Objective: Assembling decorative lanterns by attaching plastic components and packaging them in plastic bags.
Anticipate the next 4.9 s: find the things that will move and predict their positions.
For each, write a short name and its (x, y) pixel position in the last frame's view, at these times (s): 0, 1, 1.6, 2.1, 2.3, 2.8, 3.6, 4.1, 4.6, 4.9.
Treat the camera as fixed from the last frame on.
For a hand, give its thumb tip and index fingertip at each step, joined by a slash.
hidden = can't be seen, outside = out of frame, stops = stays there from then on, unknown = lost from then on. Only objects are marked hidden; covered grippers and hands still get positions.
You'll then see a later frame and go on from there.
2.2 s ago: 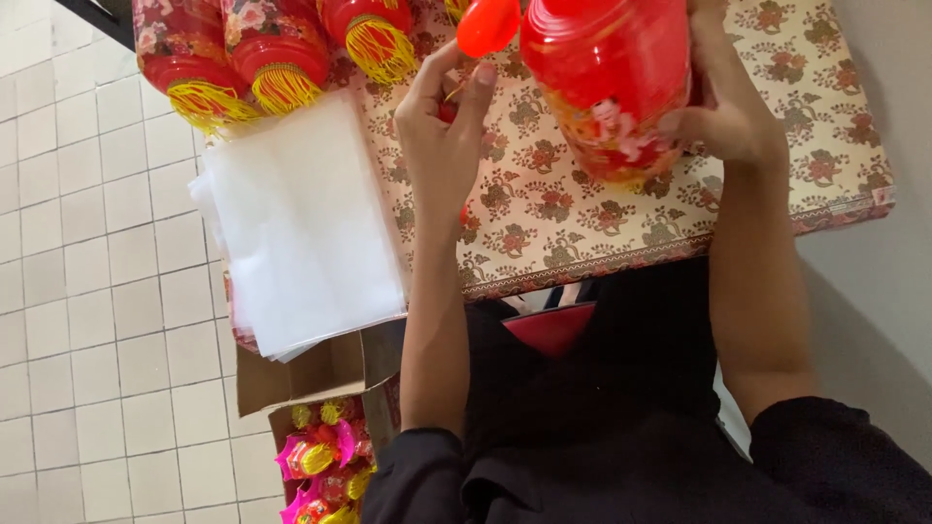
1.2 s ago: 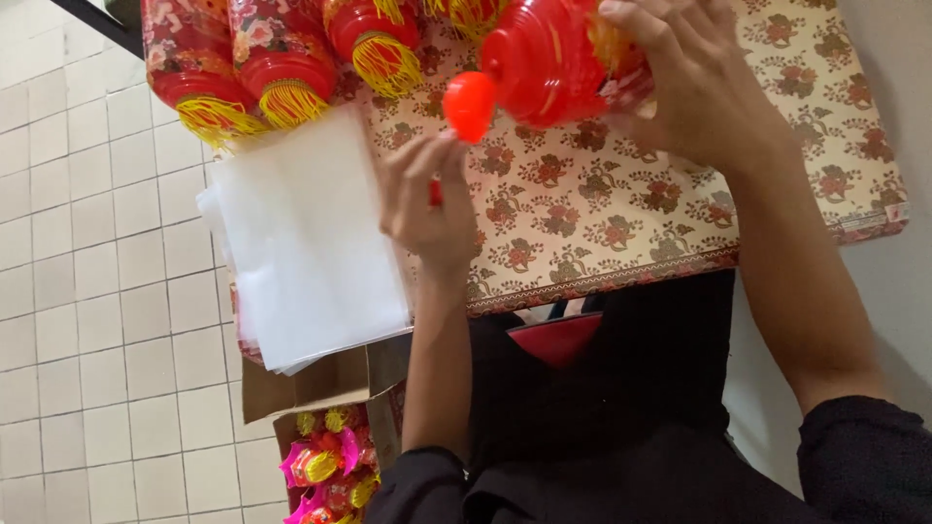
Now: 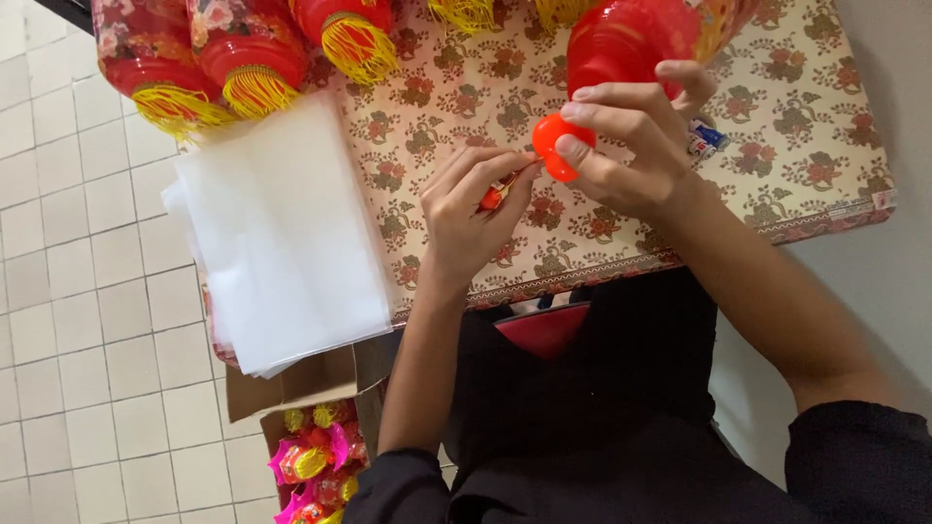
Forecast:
red lantern with heart-topped handle: (648, 36) (660, 32) (672, 33) (639, 44) (651, 37) (601, 39) (582, 117) (570, 117) (580, 111) (573, 121)
left hand: (539, 165)/(534, 159) (524, 173)/(494, 109) (517, 166)/(494, 107) (512, 158)/(485, 103) (514, 158)/(493, 103) (499, 162)/(443, 91) (493, 109)/(427, 46) (454, 102)/(459, 74) (478, 118)/(456, 66) (448, 101)/(476, 85)
right hand: (545, 129)/(559, 148) (543, 102)/(555, 106) (555, 116)/(566, 108) (545, 99)/(570, 83) (550, 98)/(563, 102) (546, 113)/(624, 3) outside/(576, 41) outside/(557, 32) outside/(562, 25) outside/(564, 32)

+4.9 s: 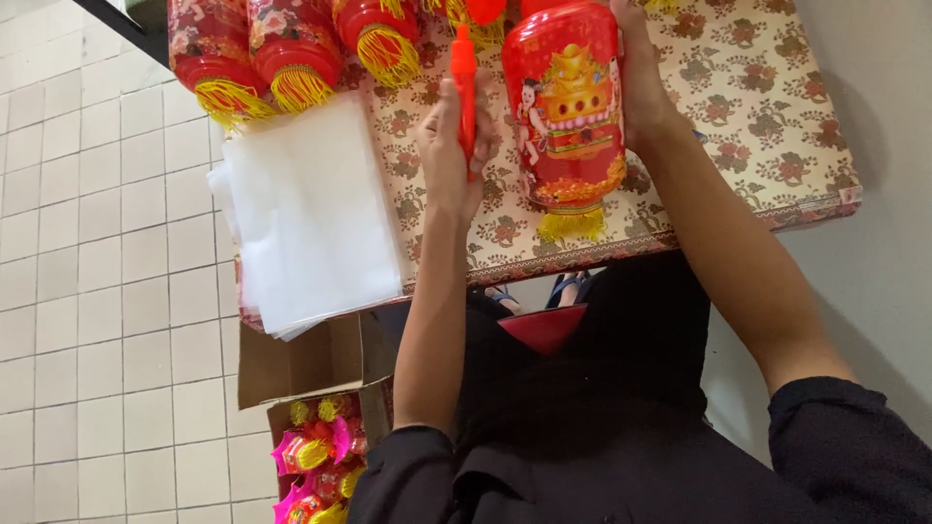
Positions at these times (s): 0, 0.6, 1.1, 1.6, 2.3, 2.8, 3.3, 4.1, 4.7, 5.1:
red lantern with heart-topped handle: (565, 109) (565, 106) (563, 107) (564, 110) (553, 116) (554, 118) (536, 128) (541, 129) (548, 163) (558, 170)
pair of blue batteries: (688, 131) (688, 131) (688, 131) (688, 131) (688, 131) (688, 131) (670, 129) (668, 57) hidden hidden
left hand: (462, 90)/(486, 80) (468, 99)/(497, 94) (458, 112)/(488, 121) (466, 100)/(495, 125) (489, 111)/(497, 120) (466, 124)/(482, 125) (471, 138)/(482, 127) (487, 144)/(477, 115) (493, 149)/(471, 128) (484, 153)/(481, 129)
right hand: (615, 7)/(559, 37) (618, 6)/(549, 38) (617, 10)/(557, 37) (614, 11)/(556, 42) (591, 21)/(569, 21) (666, 86)/(685, 78) (676, 120)/(688, 113) (670, 71)/(658, 52) (464, 121)/(523, 124) (470, 119)/(533, 131)

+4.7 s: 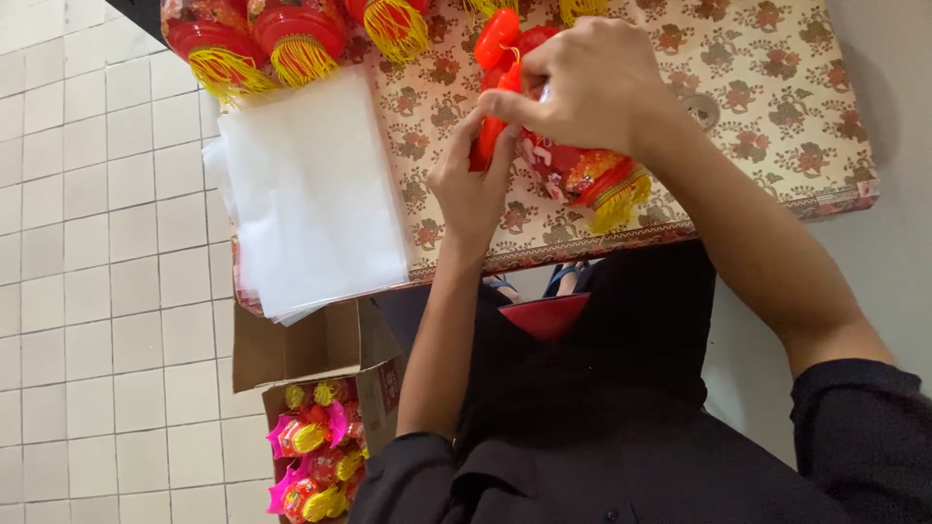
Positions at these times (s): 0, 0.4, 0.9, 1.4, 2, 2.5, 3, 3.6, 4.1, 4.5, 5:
left hand: (510, 129)/(487, 106) (501, 132)/(499, 107) (526, 140)/(492, 117) (486, 127)/(497, 106) (484, 127)/(492, 107) (506, 133)/(493, 109) (515, 133)/(497, 113) (511, 130)/(493, 118) (507, 132)/(488, 112) (490, 131)/(488, 113) (518, 133)/(490, 109)
right hand: (482, 98)/(541, 104) (487, 96)/(554, 111) (497, 89)/(553, 110) (496, 87)/(562, 99) (492, 92)/(547, 111) (493, 93)/(555, 105) (489, 104)/(543, 118) (480, 117)/(522, 123) (483, 109)/(529, 119) (488, 110)/(530, 127) (485, 117)/(528, 133)

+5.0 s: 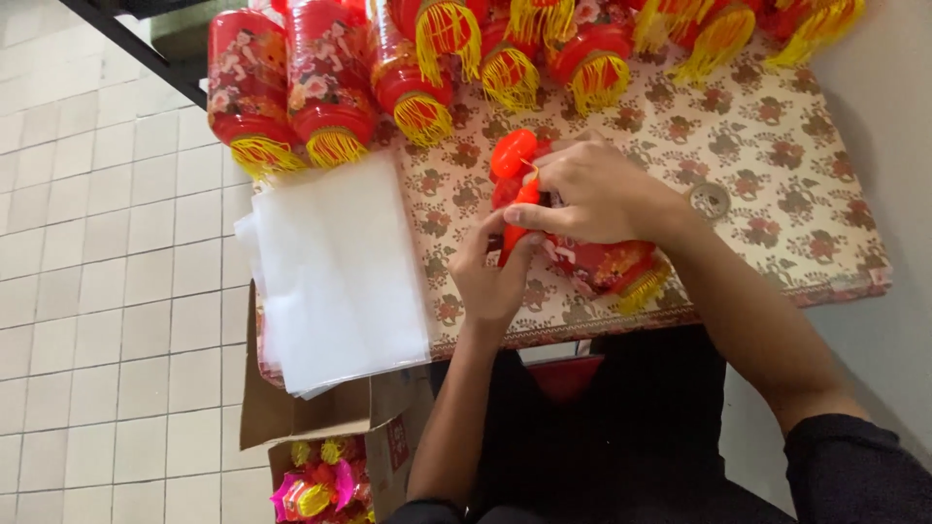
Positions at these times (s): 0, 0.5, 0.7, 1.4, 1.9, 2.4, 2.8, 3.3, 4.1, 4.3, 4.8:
red lantern with heart-topped handle: (594, 250) (588, 246) (595, 246) (588, 246) (584, 248) (591, 246) (584, 245) (580, 247) (569, 233) stops
pair of blue batteries: hidden (563, 197) (577, 193) (572, 190) (569, 189) (575, 186) (579, 177) (573, 180) (590, 180) (594, 179) (598, 177)
left hand: (540, 230)/(514, 207) (538, 242)/(511, 216) (536, 237)/(526, 223) (541, 242)/(521, 221) (532, 236)/(512, 215) (504, 233)/(531, 227) (514, 226)/(526, 207) (523, 214)/(503, 204) (490, 220)/(476, 198) (504, 219)/(483, 202) (499, 222)/(485, 212)
right hand: (509, 214)/(548, 224) (514, 224)/(554, 216) (527, 222)/(559, 220) (527, 210)/(525, 207) (518, 214)/(516, 195) (532, 213)/(515, 198) (532, 202)/(513, 197) (525, 196)/(513, 189) (540, 167)/(525, 161) (547, 164)/(531, 163) (550, 169)/(535, 160)

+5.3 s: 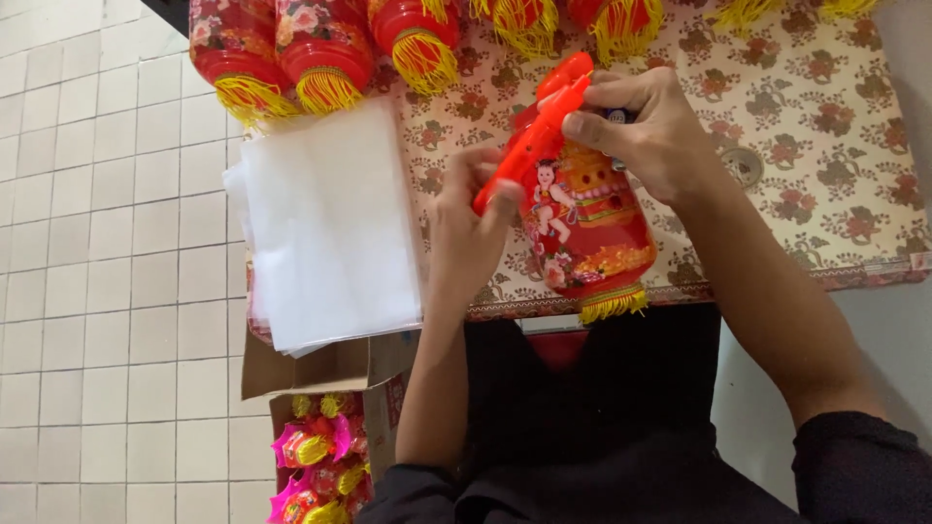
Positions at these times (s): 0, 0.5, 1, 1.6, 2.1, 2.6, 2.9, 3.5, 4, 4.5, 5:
red lantern with heart-topped handle: (582, 204) (579, 202) (578, 209) (577, 211) (569, 212) (576, 207) (582, 204) (581, 201) (582, 205) (393, 171) (244, 214)
pair of blue batteries: (617, 134) (610, 129) (605, 138) hidden hidden (754, 149) (762, 151) (751, 161) stops
left hand: (509, 177)/(502, 169) (500, 173)/(503, 155) (505, 158)/(499, 185) (513, 156)/(497, 142) (493, 169)/(477, 159) (488, 183)/(482, 177) (494, 185)/(490, 178) (499, 192)/(492, 185) (527, 211)/(535, 197) (433, 238)/(386, 185) (259, 270)/(232, 247)
right hand: (562, 119)/(555, 122) (554, 131)/(540, 123) (545, 126)/(551, 149) (569, 113)/(550, 125) (737, 110)/(737, 121) (748, 125)/(755, 123) (746, 130)/(761, 127) (732, 139)/(733, 132) (637, 232)/(635, 167) (509, 174)/(492, 157) (387, 249)/(396, 244)

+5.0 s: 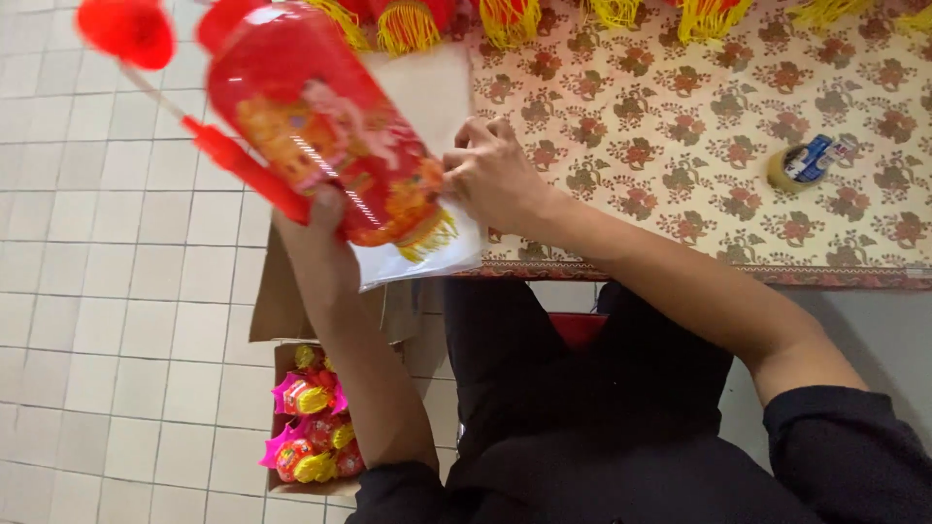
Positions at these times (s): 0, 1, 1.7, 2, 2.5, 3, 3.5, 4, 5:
red lantern with heart-topped handle: (323, 128) (372, 114) (404, 104) (356, 114) (436, 125) (437, 125) (491, 165) (492, 184) (571, 144)
clear plastic bag: (430, 138) (614, 103) (654, 148) (678, 162) (709, 167) (720, 157) (751, 147) (743, 168) (765, 164)
left hand: (334, 184)/(301, 163) (358, 171)/(355, 131) (386, 171)/(384, 127) (340, 177)/(342, 134) (421, 175)/(411, 140) (423, 166)/(411, 141) (455, 253)/(464, 132) (436, 256)/(452, 125) (553, 172)/(579, 138)
right hand: (442, 194)/(452, 190) (763, 7)/outside (753, 96)/(757, 92) (870, 71)/(846, 70) (681, 186)/(694, 189) (569, 246)/(576, 225) (604, 209)/(609, 204) (590, 210)/(602, 191) (608, 172)/(600, 160)

